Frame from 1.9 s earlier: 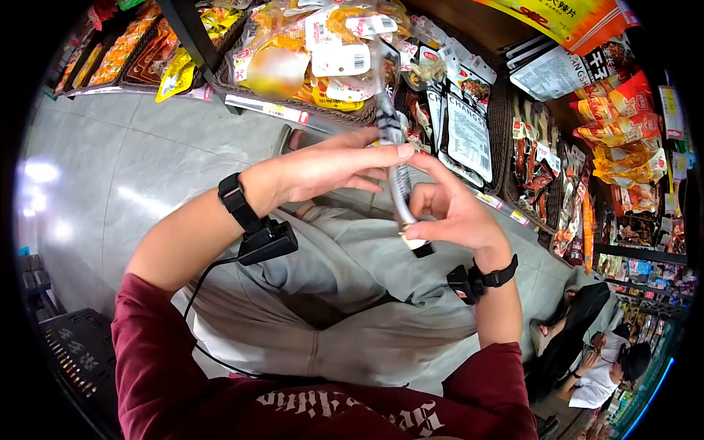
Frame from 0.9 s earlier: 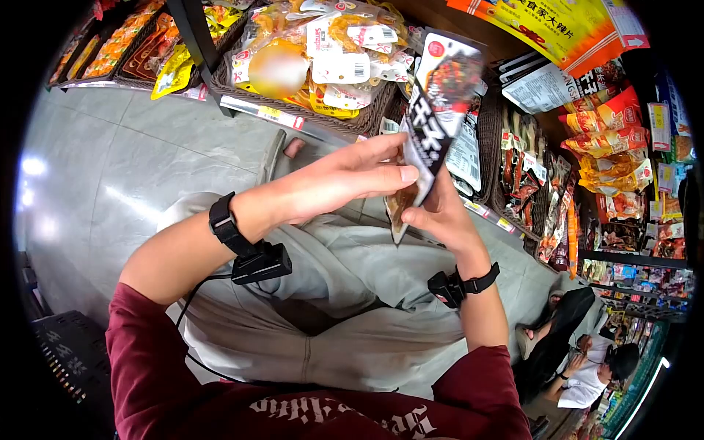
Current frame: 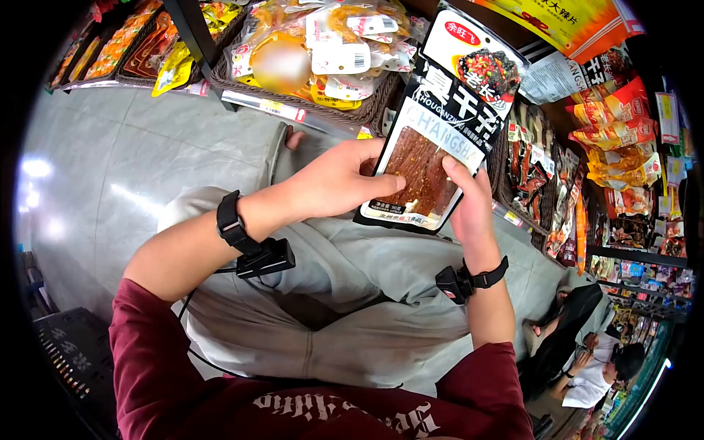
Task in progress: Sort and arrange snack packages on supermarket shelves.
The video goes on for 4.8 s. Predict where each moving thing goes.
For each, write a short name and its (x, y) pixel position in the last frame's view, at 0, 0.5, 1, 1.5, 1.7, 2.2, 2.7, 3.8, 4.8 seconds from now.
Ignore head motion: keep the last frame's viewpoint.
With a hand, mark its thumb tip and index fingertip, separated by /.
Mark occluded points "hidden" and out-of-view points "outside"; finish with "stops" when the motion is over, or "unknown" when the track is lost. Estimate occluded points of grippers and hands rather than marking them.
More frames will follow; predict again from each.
black and white spicy strip snack packet: (442, 123) (442, 124) (532, 141) (608, 134) (615, 138) (612, 131) (608, 126) (560, 86) (560, 86)
black and white spicy strip snack packet: (475, 142) (475, 142) (475, 142) (475, 142) (475, 142) (475, 142) (475, 142) (463, 117) (408, 154)
left hand: (395, 184)/(404, 169) (402, 155)/(399, 170) (457, 164)/(439, 155) (557, 130)/(527, 122) (567, 134)/(532, 126) (559, 129)/(527, 123) (573, 125)/(545, 123) (339, 116)/(348, 114) (379, 179)/(377, 166)
right hand: (445, 159)/(441, 141) (451, 154)/(445, 137) (581, 123)/(598, 120) (648, 113)/(650, 118) (653, 120)/(658, 128) (650, 109)/(655, 107) (643, 105)/(633, 87) (440, 146)/(468, 128) (418, 191)/(443, 158)

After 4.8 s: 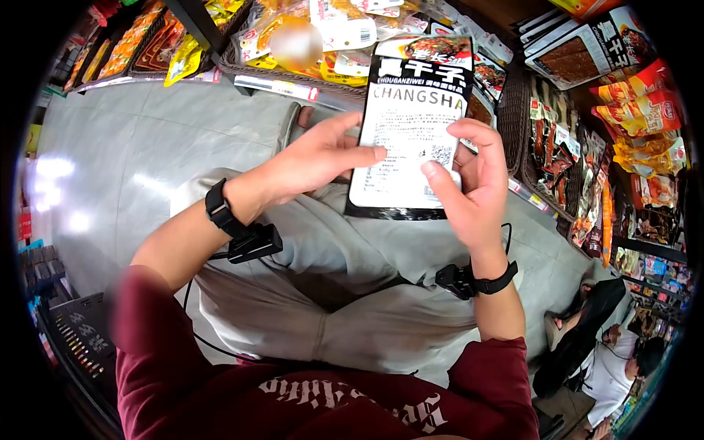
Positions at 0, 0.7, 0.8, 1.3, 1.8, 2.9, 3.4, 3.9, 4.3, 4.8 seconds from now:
black and white spicy strip snack packet: (412, 126) (427, 117) (430, 115) (422, 113) (384, 104) (390, 109) (401, 102) (392, 85) (398, 84) (397, 90)
left hand: (385, 153)/(387, 142) (380, 152)/(388, 122) (380, 156)/(387, 126) (370, 153)/(369, 114) (389, 182)/(392, 137) (373, 135)/(377, 117) (382, 167)/(390, 141) (377, 143)/(383, 124) stops
right hand: (427, 166)/(451, 130) (418, 152)/(425, 128) (417, 154)/(421, 131) (410, 139)/(415, 116) (398, 170)/(405, 125) (410, 155)/(409, 135) (435, 134)/(436, 137) (424, 148)/(425, 137) (422, 149)/(427, 144) (425, 151)/(428, 146)

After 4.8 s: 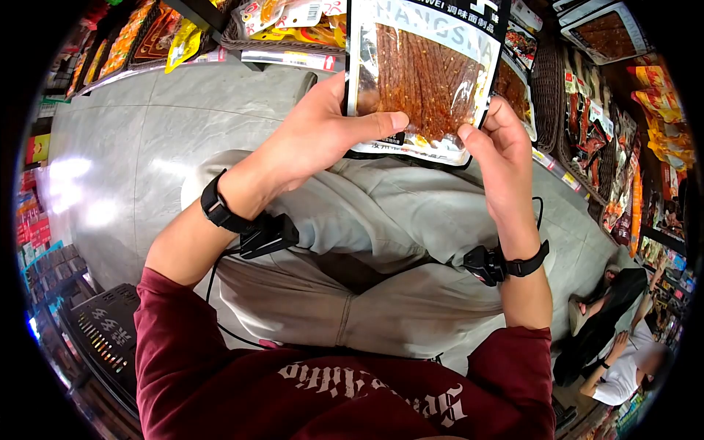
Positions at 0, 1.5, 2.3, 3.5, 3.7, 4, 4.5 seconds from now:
black and white spicy strip snack packet: (425, 57) (461, 47) (452, 45) (443, 53) (441, 54) (440, 55) (436, 59)
left hand: (405, 122)/(408, 98) (399, 121)/(412, 89) (387, 112)/(398, 79) (404, 134)/(399, 76) (405, 136)/(400, 74) (404, 139)/(402, 73) (405, 144)/(407, 75)
right hand: (457, 127)/(461, 121) (455, 117)/(472, 82) (446, 130)/(467, 83) (431, 142)/(461, 88) (432, 140)/(462, 90) (430, 141)/(460, 91) (433, 143)/(460, 96)

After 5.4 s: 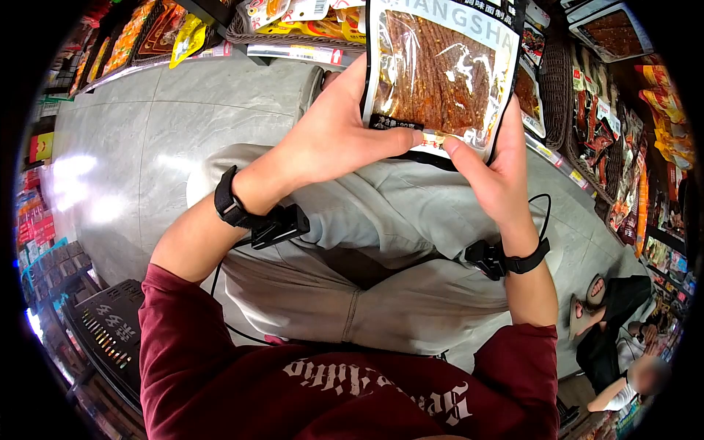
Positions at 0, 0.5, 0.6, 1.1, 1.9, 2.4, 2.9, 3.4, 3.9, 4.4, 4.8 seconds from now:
right hand: (448, 140)/(470, 87) (444, 138)/(468, 85) (444, 139)/(467, 85) (441, 142)/(468, 84) (439, 144)/(466, 85) (439, 147)/(465, 87) (447, 151)/(466, 82) (446, 151)/(465, 82) (444, 150)/(460, 84) (435, 141)/(452, 87) (461, 123)/(466, 86)

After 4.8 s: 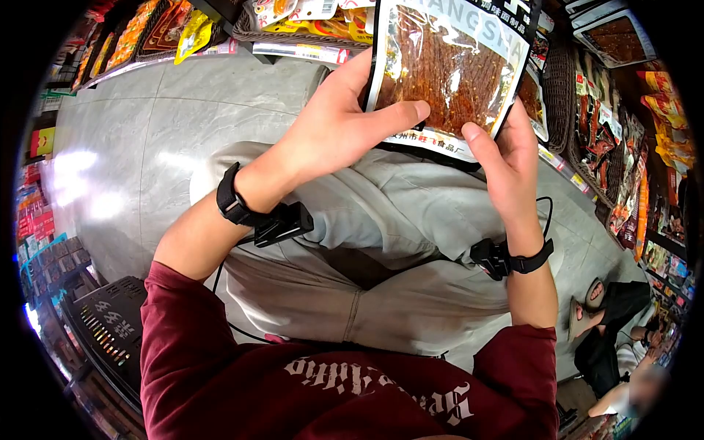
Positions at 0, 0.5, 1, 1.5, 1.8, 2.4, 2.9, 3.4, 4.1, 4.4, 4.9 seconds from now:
black and white spicy strip snack packet: (451, 57) (441, 52) (443, 45) (449, 60) (445, 59) (444, 63) (441, 63) (441, 63) (441, 64) (443, 64) (450, 66)
left hand: (421, 114)/(422, 71) (413, 110)/(415, 70) (412, 102)/(413, 62) (415, 104)/(419, 68) (416, 100)/(420, 66) (415, 103)/(418, 69) (411, 103)/(414, 71) (412, 102)/(414, 67) (411, 102)/(413, 64) (413, 103)/(414, 66) (417, 108)/(419, 70)
right hand: (467, 125)/(472, 90) (474, 130)/(468, 91) (465, 126)/(466, 91) (470, 131)/(469, 104) (472, 131)/(468, 110) (472, 134)/(467, 111) (473, 138)/(464, 107) (470, 137)/(463, 102) (464, 134)/(460, 102) (469, 127)/(461, 102) (483, 118)/(474, 127)

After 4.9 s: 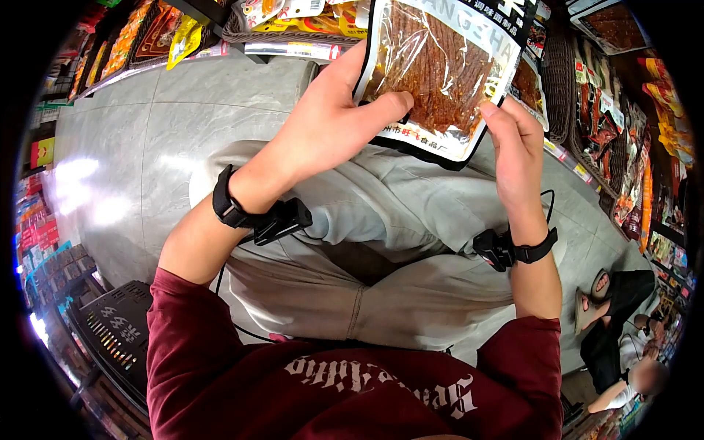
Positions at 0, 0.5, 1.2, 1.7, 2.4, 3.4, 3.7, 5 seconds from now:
black and white spicy strip snack packet: (442, 57) (438, 56) (437, 50) (422, 41) (422, 41) (420, 42) (425, 42) (519, 81)
left hand: (409, 102)/(411, 63) (404, 99)/(407, 65) (402, 96)/(406, 58) (397, 87)/(393, 43) (399, 87)/(397, 46) (403, 84)/(405, 42) (406, 86)/(405, 41) (430, 170)/(470, 107)
right hand: (480, 109)/(471, 119) (474, 120)/(463, 108) (469, 128)/(459, 92) (467, 123)/(459, 92) (477, 109)/(469, 84) (478, 102)/(475, 82) (478, 99)/(475, 82) (483, 110)/(478, 85)

